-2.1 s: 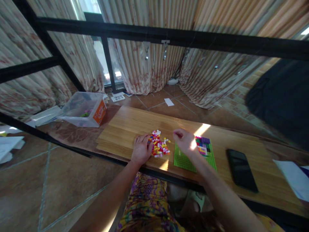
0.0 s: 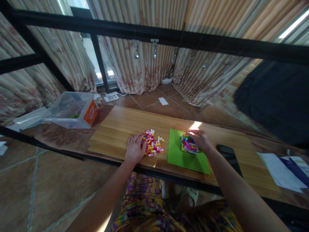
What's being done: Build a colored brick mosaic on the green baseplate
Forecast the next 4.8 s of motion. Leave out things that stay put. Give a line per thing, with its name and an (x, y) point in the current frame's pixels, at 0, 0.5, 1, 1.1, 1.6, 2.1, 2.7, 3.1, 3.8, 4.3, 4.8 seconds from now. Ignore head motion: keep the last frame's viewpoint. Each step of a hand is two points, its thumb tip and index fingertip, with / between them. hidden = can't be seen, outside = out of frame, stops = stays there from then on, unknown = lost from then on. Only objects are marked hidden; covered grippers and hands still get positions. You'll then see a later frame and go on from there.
small magenta brick: hidden hidden hidden hidden hidden hidden hidden (157, 136) (186, 134) stops
right hand: (187, 133)/(186, 134) (179, 132)/(177, 131) (153, 135)/(149, 135) (155, 135)/(152, 135) (150, 134)/(149, 133) (158, 134)/(155, 135) (158, 137)/(154, 135) (159, 135)/(158, 136) (187, 132)/(185, 134) stops

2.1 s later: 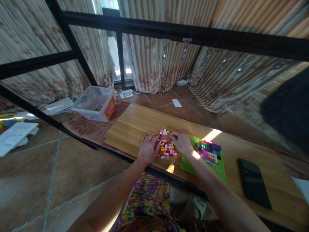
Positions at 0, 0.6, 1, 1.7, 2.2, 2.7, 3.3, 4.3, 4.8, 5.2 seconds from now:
small magenta brick: hidden hidden (171, 138) (203, 140) (203, 140) (203, 140) hidden hidden hidden hidden
right hand: (172, 137)/(169, 137) (171, 139)/(168, 137) (174, 137)/(172, 138) (204, 138)/(202, 140) (205, 140)/(201, 141) (204, 140)/(201, 142) (166, 134)/(162, 133) (167, 136)/(163, 137) (161, 134)/(161, 135) (164, 134)/(163, 136)

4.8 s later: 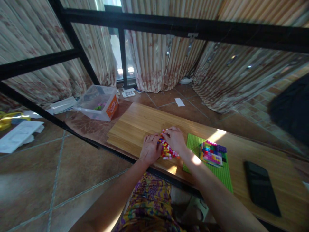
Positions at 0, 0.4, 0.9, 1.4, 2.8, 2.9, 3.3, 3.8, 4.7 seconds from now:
small magenta brick: hidden hidden (163, 144) (168, 143) (216, 144) (215, 144) (215, 144) hidden hidden
left hand: (162, 145)/(162, 138) (161, 143)/(161, 135) (162, 147)/(164, 145) (160, 144)/(161, 143) (161, 144)/(161, 141) (161, 144)/(161, 141) (161, 144)/(162, 141) (160, 144)/(161, 141) (155, 143)/(160, 139)
right hand: (163, 134)/(163, 135) (166, 134)/(166, 136) (164, 145)/(161, 145) (171, 147)/(168, 144) (216, 144)/(215, 145) (216, 144)/(216, 144) (215, 144)/(216, 142) (220, 149)/(219, 146) (172, 149)/(170, 148)

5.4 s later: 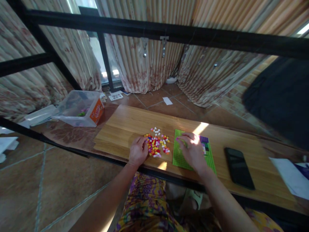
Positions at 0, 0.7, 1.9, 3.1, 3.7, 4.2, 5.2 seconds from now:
small magenta brick: (177, 139) (197, 137) (197, 135) hidden hidden hidden hidden
small magenta brick: hidden hidden hidden (156, 147) (195, 137) stops
right hand: (179, 140)/(177, 139) (198, 137)/(197, 139) (197, 135)/(195, 137) (157, 148)/(155, 147) (195, 138)/(193, 138) (197, 136)/(195, 138) (195, 134)/(194, 136)

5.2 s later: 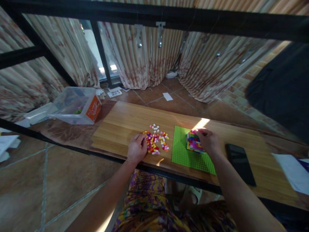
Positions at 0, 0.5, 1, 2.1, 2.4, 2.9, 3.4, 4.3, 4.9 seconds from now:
small magenta brick: hidden hidden (157, 137) (199, 130) (195, 132) (193, 132) (195, 130) (192, 132) hidden
right hand: (195, 131)/(194, 132) (184, 134)/(180, 133) (158, 139)/(156, 139) (201, 131)/(197, 132) (195, 132)/(192, 133) (194, 133)/(191, 134) (195, 130)/(194, 130) (194, 130)/(194, 131) (150, 147)/(149, 145)

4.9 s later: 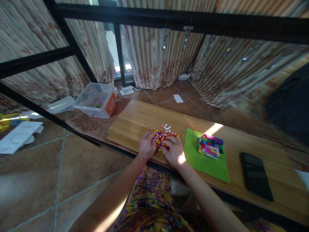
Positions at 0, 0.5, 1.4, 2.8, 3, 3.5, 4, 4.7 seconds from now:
small magenta brick: hidden hidden hidden (164, 144) (166, 141) (207, 134) (204, 135) (203, 135)
left hand: (153, 138)/(158, 133) (153, 138)/(158, 134) (154, 138)/(159, 134) (160, 139)/(160, 138) stops
right hand: (161, 145)/(160, 143) (163, 146)/(160, 146) (165, 144)/(163, 144) (165, 144)/(162, 145) (168, 142)/(165, 143) (209, 136)/(204, 136) (205, 135)/(203, 137) (204, 136)/(203, 135)

